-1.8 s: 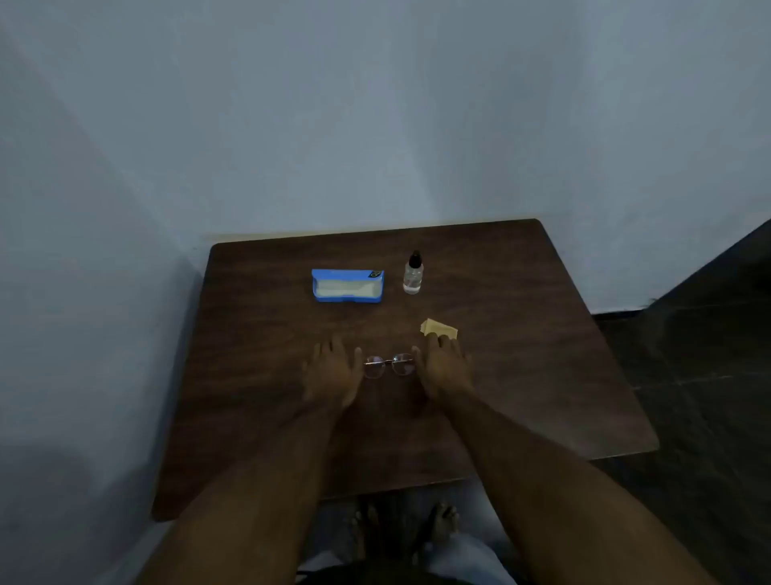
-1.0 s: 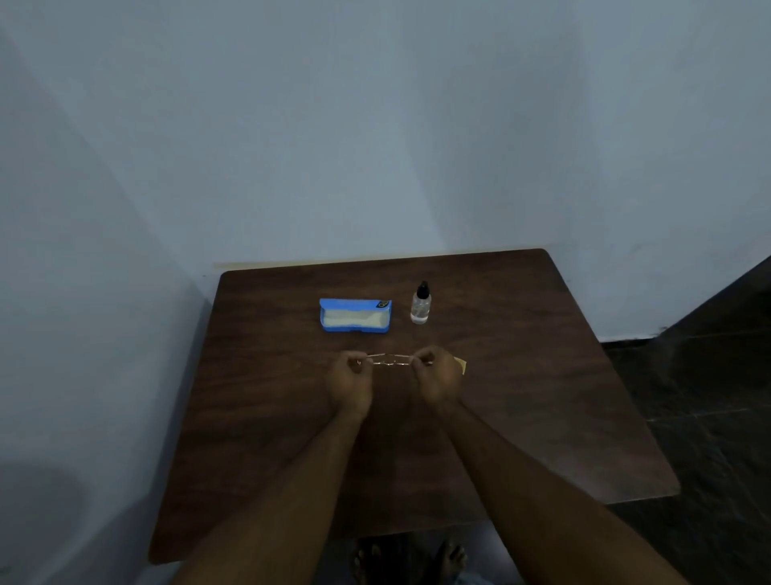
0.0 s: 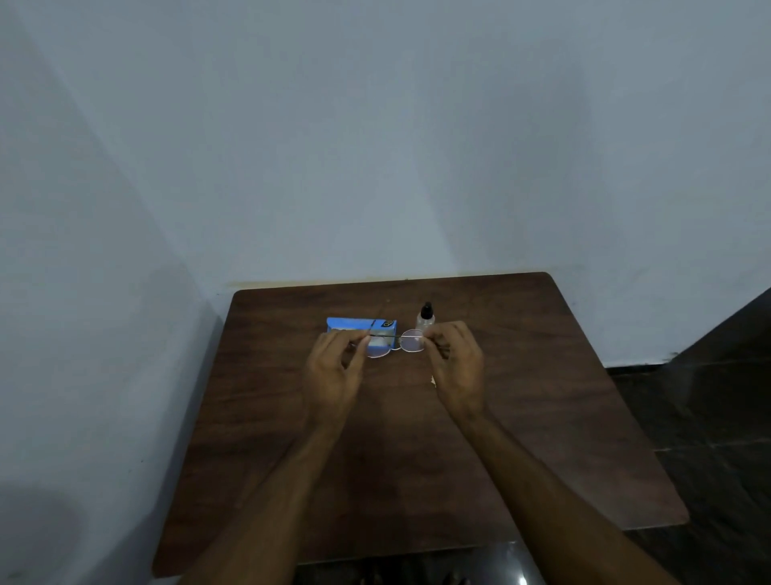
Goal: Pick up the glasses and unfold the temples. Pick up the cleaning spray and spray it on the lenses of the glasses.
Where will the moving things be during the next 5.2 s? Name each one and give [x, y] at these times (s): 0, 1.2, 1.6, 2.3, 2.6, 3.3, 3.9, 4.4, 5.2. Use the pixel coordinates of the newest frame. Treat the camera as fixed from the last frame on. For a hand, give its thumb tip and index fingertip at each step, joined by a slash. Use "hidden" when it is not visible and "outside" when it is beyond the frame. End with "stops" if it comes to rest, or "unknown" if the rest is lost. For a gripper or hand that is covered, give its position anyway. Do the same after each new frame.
wire-frame glasses: [395, 344] [389, 326] [395, 314] [386, 295] [392, 283] [355, 270] [337, 295] [336, 311] [348, 320]
clear spray bottle with black cap: [425, 321] [425, 321] [425, 321] [425, 321] [423, 322] [431, 296] [357, 316] [354, 332] [405, 330]
left hand: [364, 343]/[362, 337] [338, 307]/[333, 292] [351, 318]/[360, 307] [350, 303]/[355, 297] [359, 291]/[363, 286] [321, 283]/[325, 277] [305, 306]/[307, 298] [303, 319]/[307, 310] [310, 327]/[315, 321]
right hand: [428, 343]/[426, 340] [439, 298]/[439, 297] [442, 300]/[442, 291] [434, 329]/[451, 300] [421, 321]/[423, 309] [431, 269]/[435, 274] [341, 318]/[343, 274] [346, 336]/[342, 297] [395, 327]/[396, 295]

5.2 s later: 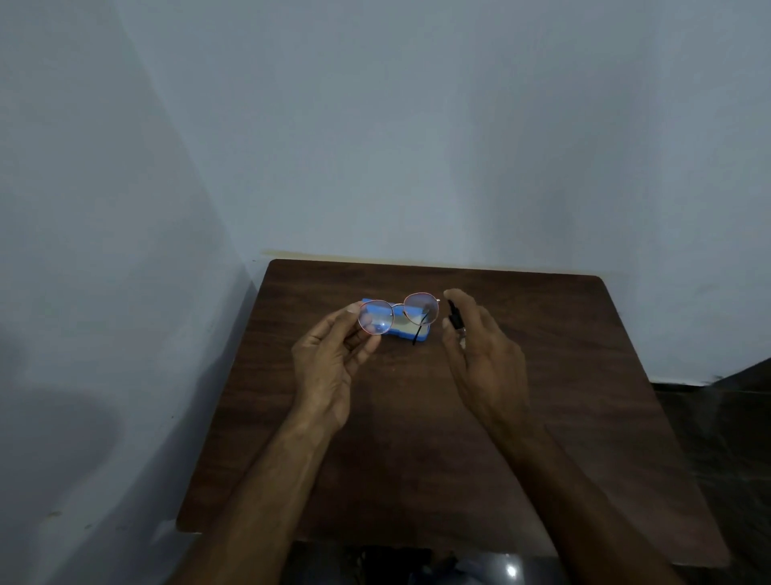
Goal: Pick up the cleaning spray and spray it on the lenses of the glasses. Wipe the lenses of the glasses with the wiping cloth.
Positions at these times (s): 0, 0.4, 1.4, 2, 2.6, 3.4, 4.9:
wire-frame glasses: [399, 310] [406, 310] [432, 336] [428, 337] [418, 342] [406, 330] [401, 317]
clear spray bottle with black cap: [459, 328] [466, 325] [535, 400] stops
yellow wiping cloth: [486, 380] [486, 380] [486, 380] [486, 380] [474, 376] [461, 363] [406, 301]
left hand: [356, 312]/[361, 305] [363, 311]/[366, 306] [393, 336]/[402, 331] [389, 336]/[398, 330] [379, 342]/[388, 336] [367, 334]/[373, 327] [386, 307]/[396, 297]
right hand: [447, 324]/[451, 289] [451, 325]/[457, 290] [530, 395]/[534, 390] [496, 453]/[534, 446] [485, 381]/[484, 364] [462, 367]/[466, 360] [411, 309]/[410, 297]

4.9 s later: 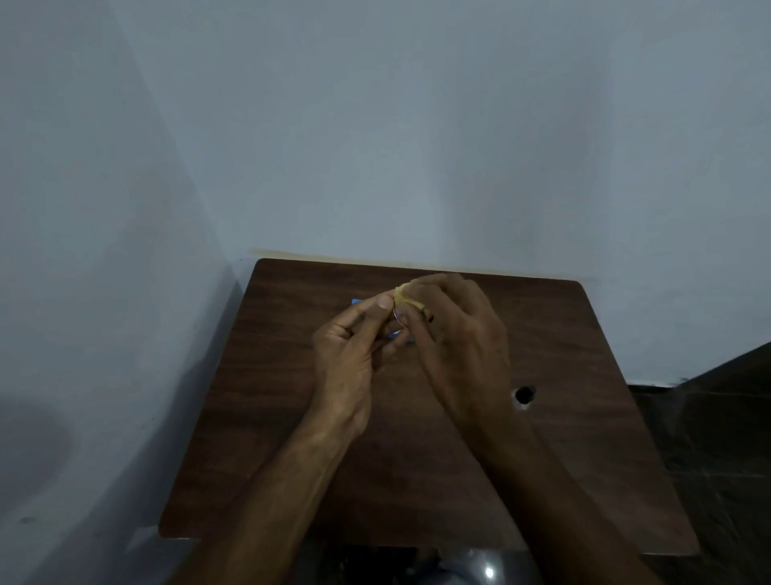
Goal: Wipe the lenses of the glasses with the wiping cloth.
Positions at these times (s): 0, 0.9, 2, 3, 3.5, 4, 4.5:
wire-frame glasses: [400, 315] [431, 263] [419, 252] [447, 242] [439, 251] [421, 262] [438, 254]
yellow wiping cloth: [408, 298] [416, 289] [428, 271] [418, 270] [434, 282] [439, 261] [457, 241]
left hand: [386, 305]/[396, 295] [377, 275]/[390, 266] [377, 266]/[389, 255] [386, 265]/[396, 255] [382, 269]/[395, 260] [386, 262]/[393, 257] [389, 262]/[395, 255]
right hand: [411, 307]/[410, 295] [422, 297]/[419, 294] [430, 270]/[428, 271] [417, 271]/[415, 270] [434, 281]/[430, 280] [449, 266]/[444, 263] [476, 244]/[471, 246]

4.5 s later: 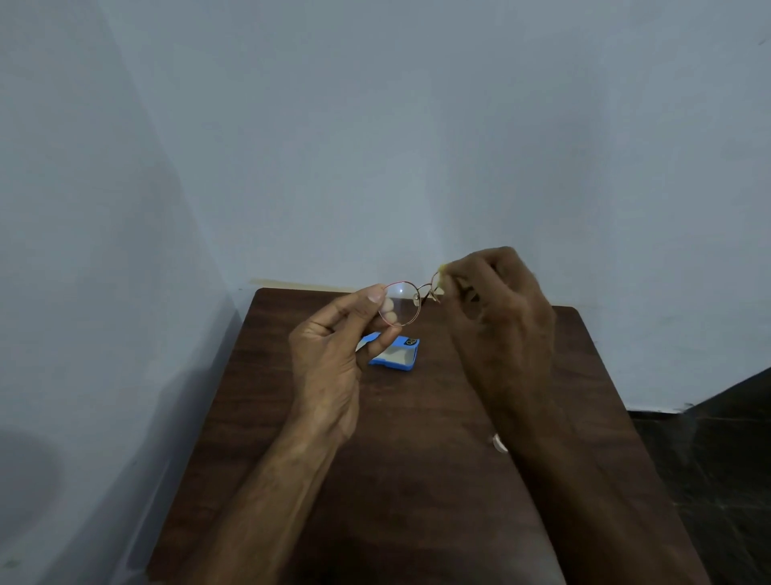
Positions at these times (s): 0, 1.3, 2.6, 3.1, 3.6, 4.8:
wire-frame glasses: [425, 291] [415, 280] [418, 265] [427, 263] [415, 256] [411, 269]
yellow wiping cloth: [443, 277] [438, 261] [436, 273] [439, 244] [457, 251] [425, 261]
left hand: [378, 299]/[384, 292] [365, 288]/[375, 283] [371, 287]/[381, 276] [376, 277]/[388, 272] [369, 273]/[379, 268] [362, 275]/[374, 269]
right hand: [461, 280]/[457, 282] [451, 266]/[446, 263] [458, 277]/[449, 273] [458, 253]/[450, 243] [472, 258]/[463, 252] [443, 271]/[433, 269]

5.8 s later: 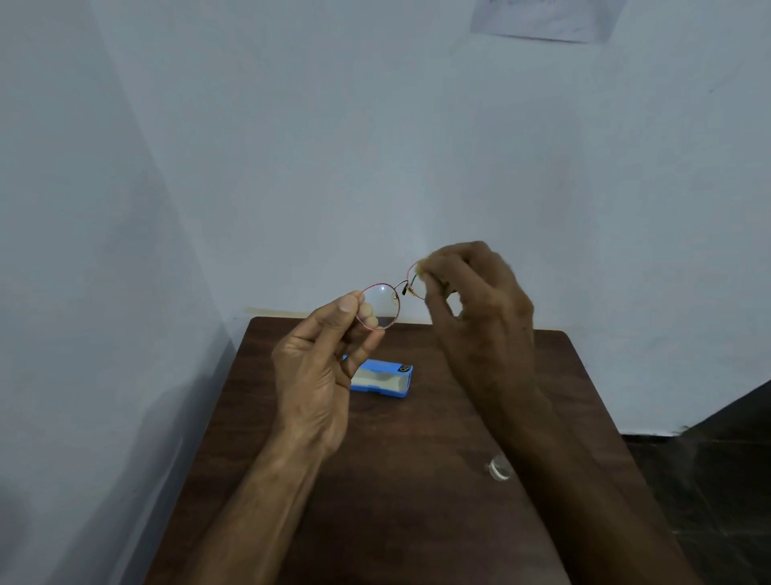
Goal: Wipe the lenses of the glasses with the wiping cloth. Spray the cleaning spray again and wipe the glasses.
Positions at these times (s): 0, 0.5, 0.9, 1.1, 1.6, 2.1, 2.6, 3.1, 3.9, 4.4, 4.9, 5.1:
wire-frame glasses: [404, 288] [397, 301] [412, 285] [394, 302] [435, 279] [391, 310] [417, 290] [423, 300] [402, 313] [426, 313] [438, 384] [435, 398]
yellow wiping cloth: [423, 269] [416, 301] [399, 333] [405, 293] [404, 328] [400, 304] [417, 294] [437, 299] [410, 296] [424, 391] [435, 483] [440, 496]
left hand: [352, 308]/[364, 300] [364, 313]/[373, 307] [366, 314]/[373, 304] [369, 317]/[376, 307] [371, 319]/[380, 308] [365, 316]/[374, 308] [365, 315]/[374, 307] [374, 318]/[382, 309] [371, 316]/[382, 308] [376, 325]/[388, 321] [390, 393]/[400, 388] [389, 406]/[398, 398]
right hand: [440, 275]/[432, 275] [421, 302]/[415, 299] [398, 326]/[390, 325] [418, 297]/[411, 297] [404, 326]/[395, 322] [408, 308]/[404, 310] [436, 303]/[429, 306] [451, 306]/[443, 306] [434, 307]/[426, 304] [419, 388]/[414, 379] [436, 483]/[436, 487] [440, 495]/[441, 501]

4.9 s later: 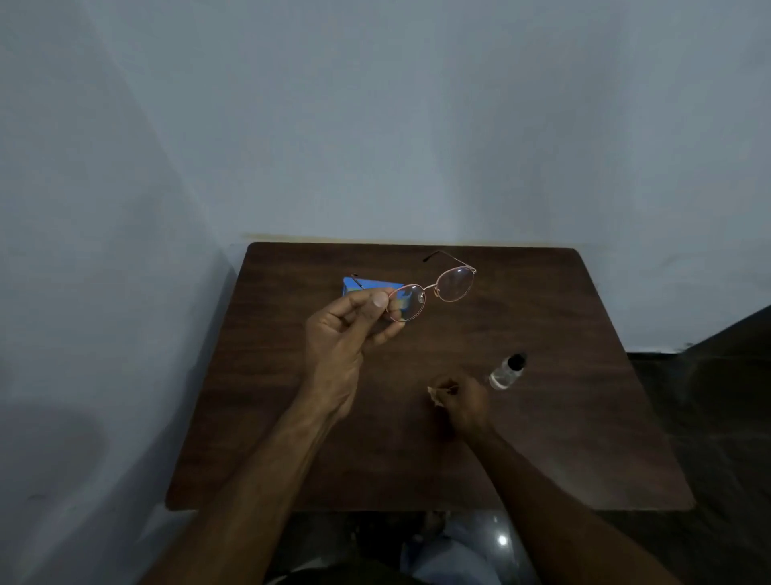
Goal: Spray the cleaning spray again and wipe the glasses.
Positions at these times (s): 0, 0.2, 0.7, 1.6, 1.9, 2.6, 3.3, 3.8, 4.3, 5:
wire-frame glasses: [431, 289] [428, 303] [471, 320] [473, 290] [470, 292] [454, 267] [462, 251] [450, 256] [455, 262] [464, 268]
clear spray bottle with black cap: [508, 372] [508, 372] [508, 372] [508, 372] [508, 372] [517, 333] [476, 270] [467, 256] [491, 276] [508, 271]
left hand: [380, 299]/[392, 295] [380, 312]/[390, 305] [433, 327]/[440, 319] [426, 293]/[423, 280] [426, 297]/[427, 285] [419, 275]/[417, 262] [428, 263]/[421, 246] [430, 266]/[423, 249] [425, 271]/[418, 265] [431, 276]/[425, 269]
right hand: [435, 392]/[434, 395] [439, 402]/[439, 407] [515, 276]/[482, 290] [530, 270]/[525, 242] [519, 363]/[535, 323] [511, 324]/[502, 302] [461, 276]/[452, 232] [458, 265]/[449, 232] [478, 276]/[471, 239] [499, 278]/[493, 248]

